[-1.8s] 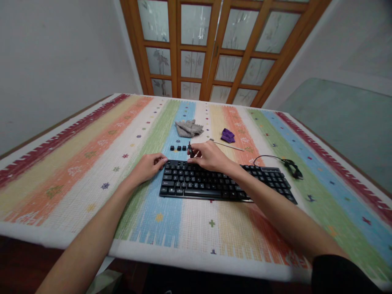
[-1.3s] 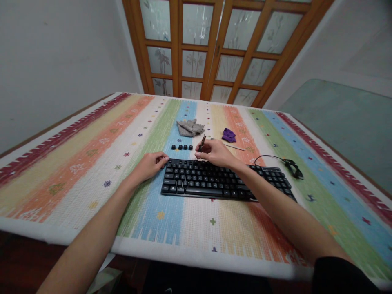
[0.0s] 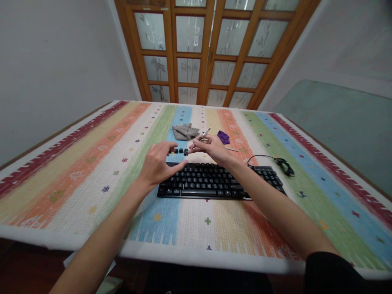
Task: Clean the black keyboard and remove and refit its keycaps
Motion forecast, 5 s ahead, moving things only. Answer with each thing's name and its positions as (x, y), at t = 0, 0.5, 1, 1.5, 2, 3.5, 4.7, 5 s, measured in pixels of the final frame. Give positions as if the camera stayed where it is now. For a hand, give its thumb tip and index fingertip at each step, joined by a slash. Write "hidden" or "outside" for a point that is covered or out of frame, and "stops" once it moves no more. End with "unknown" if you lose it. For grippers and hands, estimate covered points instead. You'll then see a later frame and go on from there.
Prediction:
metal keycap puller: (198, 139) (205, 139) (210, 138) (213, 137) (215, 134) (263, 113) (228, 134) (220, 142)
black keycap: (186, 154) (189, 151) (192, 147) (195, 144) (194, 146) hidden (189, 149) (190, 150)
left hand: (184, 160)/(177, 148) (190, 154)/(190, 152) (195, 152)/(196, 146) (201, 148)/(197, 141) (202, 151)/(195, 146) (191, 153)/(196, 145) (190, 154)/(194, 149) (191, 147)/(192, 142)
right hand: (192, 141)/(195, 143) (196, 141)/(197, 144) (202, 138)/(203, 141) (205, 135)/(205, 138) (207, 134)/(206, 137) (258, 111)/(249, 119) (221, 138)/(220, 140) (212, 149)/(212, 150)

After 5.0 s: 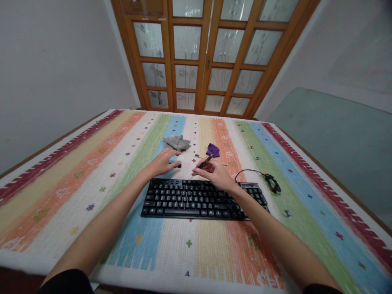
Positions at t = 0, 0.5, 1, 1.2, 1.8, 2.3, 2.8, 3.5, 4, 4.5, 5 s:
metal keycap puller: (204, 163) (197, 173) (197, 174) (199, 174) (196, 176) (185, 171) (188, 164) (188, 159) (189, 159) (193, 155) (210, 150)
black keycap: hidden hidden hidden hidden hidden hidden hidden (178, 172) (177, 170) (180, 164) (179, 163)
left hand: (179, 163)/(181, 158) (156, 169)/(158, 170) (155, 173)/(155, 178) (155, 174)/(155, 178) (155, 174)/(155, 178) (155, 174)/(155, 178) (156, 174)/(156, 178) (167, 176)/(169, 170) (179, 173)/(181, 170) (183, 167)/(179, 164) (182, 166)/(185, 155)
right hand: (195, 171)/(198, 169) (189, 179)/(190, 180) (188, 180)/(189, 182) (189, 180)/(190, 179) (188, 182)/(188, 181) (181, 180)/(180, 175) (182, 173)/(185, 173) (182, 163)/(186, 163) (182, 160)/(186, 161) (184, 156)/(188, 156) (201, 151)/(204, 153)

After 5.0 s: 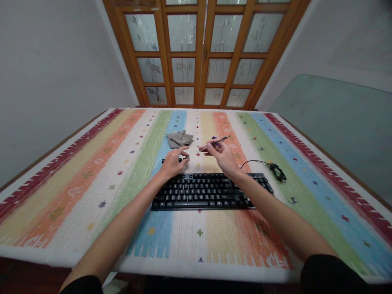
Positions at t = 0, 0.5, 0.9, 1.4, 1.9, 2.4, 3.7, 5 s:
metal keycap puller: (215, 142) (219, 151) (208, 163) (206, 165) (205, 166) (211, 168) (197, 160) (200, 155)
left hand: (188, 160)/(190, 149) (189, 162)/(193, 153) (188, 162)/(193, 153) (188, 162)/(193, 153) (184, 157)/(186, 148) (162, 168)/(164, 165) (161, 171)/(163, 171) (192, 177)/(193, 168)
right hand: (207, 144)/(209, 145) (211, 156)/(213, 156) (201, 171)/(200, 169) (200, 171)/(199, 173) (198, 172)/(197, 172) (204, 174)/(203, 174) (196, 170)/(194, 170) (193, 159)/(196, 162)

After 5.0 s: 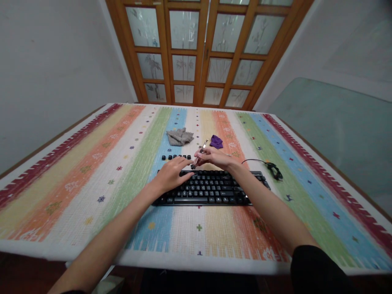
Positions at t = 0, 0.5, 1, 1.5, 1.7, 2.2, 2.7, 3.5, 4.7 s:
metal keycap puller: (201, 152) (205, 149) (211, 143) (225, 141) (225, 142) (217, 154) (210, 160) stops
black keycap: (194, 166) (194, 161) (195, 157) (191, 156) (194, 153) (195, 156) stops
left hand: (192, 173)/(194, 165) (197, 164)/(198, 158) (197, 160)/(196, 148) (192, 155)/(191, 151) (194, 157)/(197, 153) (193, 159)/(198, 157) (193, 159)/(197, 155) (193, 160)/(197, 155) (173, 153)/(174, 155)
right hand: (194, 156)/(196, 159) (198, 151)/(199, 152) (207, 144)/(204, 146) (218, 144)/(216, 145) (218, 147)/(216, 148) (209, 161)/(207, 161) (205, 168)/(203, 167) stops

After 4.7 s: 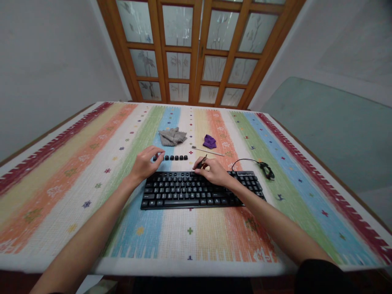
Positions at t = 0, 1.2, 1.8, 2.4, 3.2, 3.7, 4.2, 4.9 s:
metal keycap puller: (202, 163) (201, 166) (196, 159) (194, 156) (198, 151) (203, 149) (205, 147) (215, 141)
black keycap: hidden hidden hidden hidden (188, 162) (190, 159) (190, 156) (195, 150)
left hand: (164, 154)/(165, 156) (153, 168)/(154, 170) (153, 168)/(154, 170) (153, 167)/(155, 168) (183, 169)/(183, 159) (195, 160)/(194, 156) (195, 160)/(190, 150) (197, 155)/(187, 142)
right hand: (195, 170)/(194, 171) (195, 173)/(195, 174) (191, 170)/(192, 169) (189, 165)/(192, 165) (192, 152)/(195, 154) (193, 148)/(196, 152) (198, 147)/(200, 149) (208, 140)/(206, 141)

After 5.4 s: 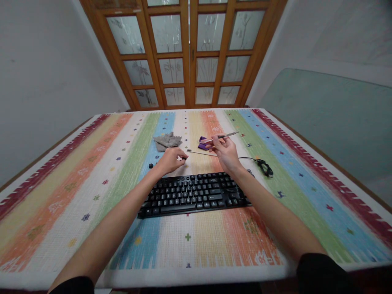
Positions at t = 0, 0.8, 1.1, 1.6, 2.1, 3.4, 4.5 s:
metal keycap puller: (220, 137) (212, 141) (206, 151) (200, 164) (201, 167) (196, 168) (193, 161)
left hand: (183, 161)/(188, 160) (185, 163)/(194, 160) (185, 163)/(194, 158) (184, 162)/(191, 155) (161, 169)/(164, 169) (150, 174)/(154, 174) (150, 175)/(155, 175)
right hand: (213, 136)/(214, 139) (203, 147)/(204, 148) (197, 162)/(197, 160) (196, 174)/(195, 172) (195, 175)/(195, 176) (195, 177)/(192, 177) (191, 172)/(191, 172)

